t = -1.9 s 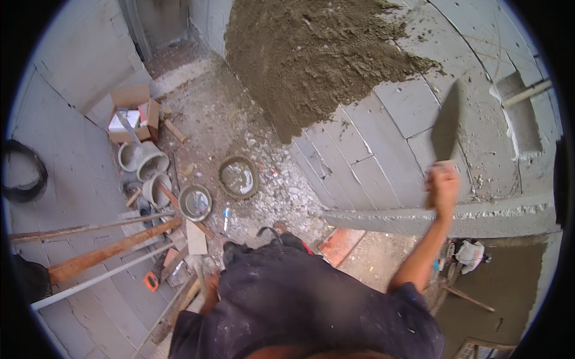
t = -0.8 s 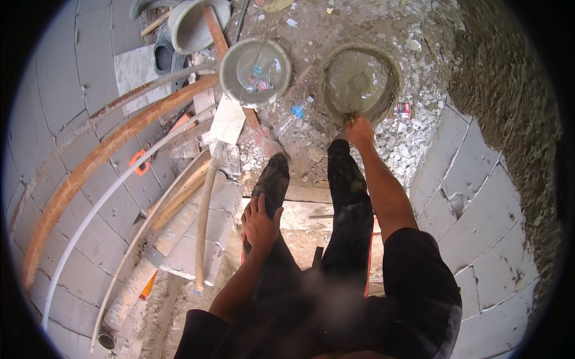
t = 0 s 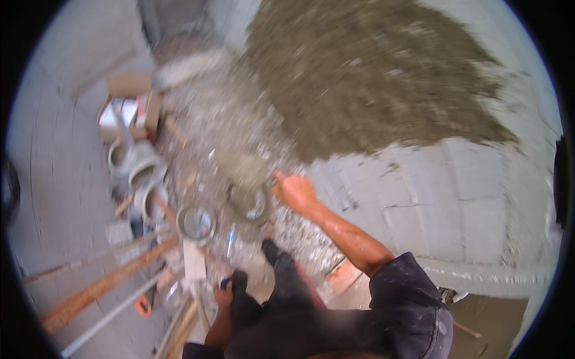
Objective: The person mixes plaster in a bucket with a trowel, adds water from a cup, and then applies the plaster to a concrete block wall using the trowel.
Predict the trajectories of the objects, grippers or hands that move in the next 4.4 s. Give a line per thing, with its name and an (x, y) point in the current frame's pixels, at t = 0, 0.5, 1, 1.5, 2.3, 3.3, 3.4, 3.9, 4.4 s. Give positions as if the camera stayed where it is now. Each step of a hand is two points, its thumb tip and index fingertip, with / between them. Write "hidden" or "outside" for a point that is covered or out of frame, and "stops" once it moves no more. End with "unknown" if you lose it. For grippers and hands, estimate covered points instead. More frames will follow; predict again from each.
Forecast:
pointed trowel with yellow handle: (250, 172) (452, 29) (388, 209) (348, 263) (237, 192) (244, 177) (243, 186) (259, 190) (252, 197)
clear plastic cup with printed label: (199, 224) (199, 224) (199, 224) (199, 224) (202, 220) hidden hidden hidden (197, 208)
left hand: (231, 281)/(217, 281) (211, 273)/(200, 273) (218, 264)/(219, 272) (239, 289)/(236, 289) (207, 222)/(196, 218) (197, 208)/(182, 204) (198, 206)/(184, 200) (197, 209)/(185, 198) (201, 211)/(186, 203)
right hand: (276, 189)/(280, 181) (483, 79)/(476, 83) (363, 273)/(363, 273) (349, 274)/(351, 277) (249, 187)/(249, 187) (260, 181)/(261, 179) (254, 187)/(255, 185) (267, 188)/(267, 182) (265, 199)/(263, 191)

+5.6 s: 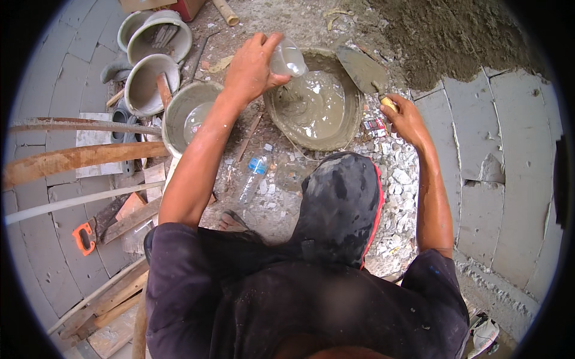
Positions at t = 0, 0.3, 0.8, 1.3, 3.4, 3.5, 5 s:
pointed trowel with yellow handle: (367, 75) (355, 70) (326, 77) (338, 77) (328, 112) (330, 116) (326, 84)
clear plastic cup with printed label: (288, 59) (295, 68) (291, 51) (304, 64) (198, 111) (200, 109) (196, 127)
left hand: (283, 74)/(279, 35) (290, 81)/(293, 42) (299, 67)/(284, 29) (304, 77)/(305, 37) (206, 105)/(184, 112) (216, 103)/(199, 108) (287, 109)/(283, 114)
right hand: (382, 106)/(384, 103) (387, 88)/(390, 83) (346, 88)/(350, 90) (347, 73)/(352, 74) (338, 125)/(349, 122) (345, 123)/(354, 120) (353, 87)/(362, 97)

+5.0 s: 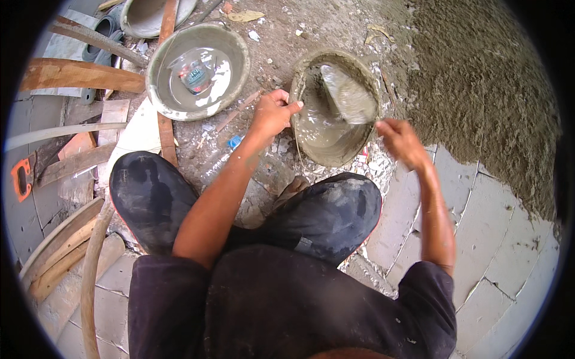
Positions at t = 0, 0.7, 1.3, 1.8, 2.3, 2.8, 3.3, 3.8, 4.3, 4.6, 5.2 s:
pointed trowel with yellow handle: (353, 101) (329, 134) (350, 101) (336, 88) (356, 93) (332, 128) (334, 109) (332, 102) (344, 95) (334, 129) (357, 111)
right hand: (378, 121)/(378, 131) (334, 144)/(344, 152) (366, 124)/(368, 130) (359, 97)/(361, 99) (381, 101)/(386, 102) (337, 142)/(345, 141) (346, 125)/(342, 141) (349, 120)/(352, 121) (362, 107)/(367, 105) (341, 145)/(349, 141) (375, 130)/(376, 131)

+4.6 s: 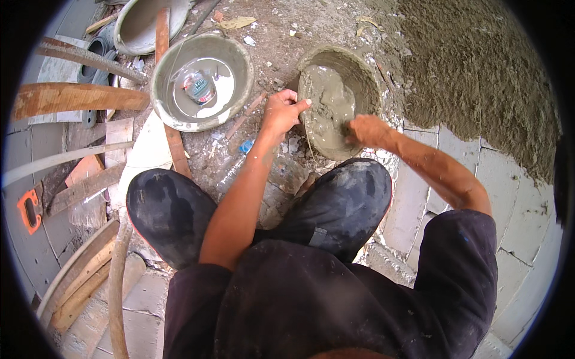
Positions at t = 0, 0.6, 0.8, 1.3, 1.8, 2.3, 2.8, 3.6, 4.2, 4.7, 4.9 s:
pointed trowel with yellow handle: (340, 124) (361, 104) (375, 96) (333, 144) (370, 81) (336, 138) (346, 117) (355, 88) (329, 133) (369, 97) (346, 107)
plaster-coated mixing bucket: (338, 101) (340, 107) (339, 113) stops
left hand: (311, 101)/(304, 102) (307, 110)/(302, 114) (314, 132)/(310, 135) (318, 141)/(312, 144) (316, 140)/(310, 142) (315, 140)/(309, 141) (311, 139)/(308, 141) (312, 138)/(305, 141) (310, 134)/(303, 137) stops
right hand: (349, 138)/(355, 134) (380, 120)/(380, 121) (398, 109)/(403, 109) (340, 156)/(345, 154) (390, 98)/(394, 101) (339, 149)/(346, 152) (370, 136)/(370, 139) (370, 115)/(374, 111) (337, 143)/(341, 156) (384, 125)/(389, 124) (361, 125)/(364, 124)

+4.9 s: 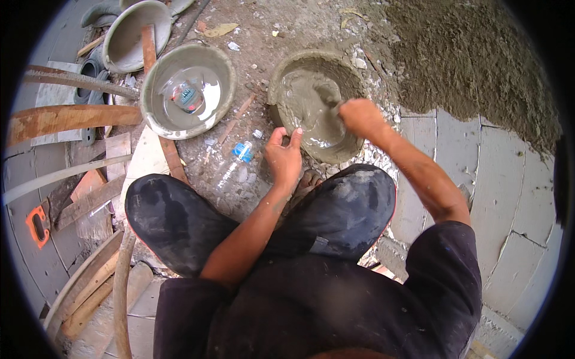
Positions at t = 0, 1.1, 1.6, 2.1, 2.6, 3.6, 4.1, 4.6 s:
pointed trowel with yellow handle: (331, 99) (336, 114) (313, 125) (353, 106) (336, 96) (328, 121) (327, 110) (321, 132)
left hand: (298, 131)/(293, 132) (300, 133)/(294, 138) (295, 135)/(290, 138) (293, 134)/(288, 140) (296, 133)/(291, 139) (295, 132)/(290, 138) (293, 134)/(288, 142) (311, 145)/(303, 151)
right hand: (348, 115)/(352, 114) (346, 122)/(346, 117) (316, 140)/(319, 148) (369, 115)/(371, 133) (365, 92)/(372, 95) (352, 138)/(357, 144) (354, 117)/(361, 116) (338, 150)/(341, 148)

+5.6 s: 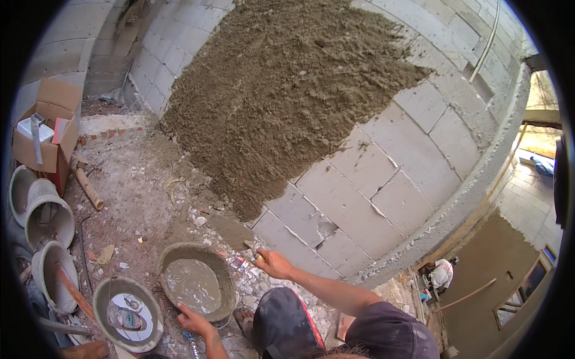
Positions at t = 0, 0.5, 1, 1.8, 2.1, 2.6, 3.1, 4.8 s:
pointed trowel with yellow handle: (237, 237) (200, 235) (233, 280) (241, 309) (246, 311) (245, 308) (248, 313) (263, 272)
plaster-coated mixing bucket: (196, 283) (197, 283) (217, 309) (243, 320) (247, 320) (238, 321) (231, 318) (235, 318)
left hand: (179, 302)/(192, 311) (186, 316)/(192, 312) (184, 330)/(192, 337) (205, 324)/(209, 336) (217, 320)/(219, 332) (198, 327)/(207, 338) (184, 330)/(196, 345) (192, 328)/(202, 341)
right hand: (255, 262)/(259, 255) (214, 254)/(214, 255) (246, 297)/(241, 298) (263, 299)/(261, 295) (261, 305)/(259, 300) (273, 307)/(273, 300) (276, 305)/(273, 300) (293, 262)/(291, 263)

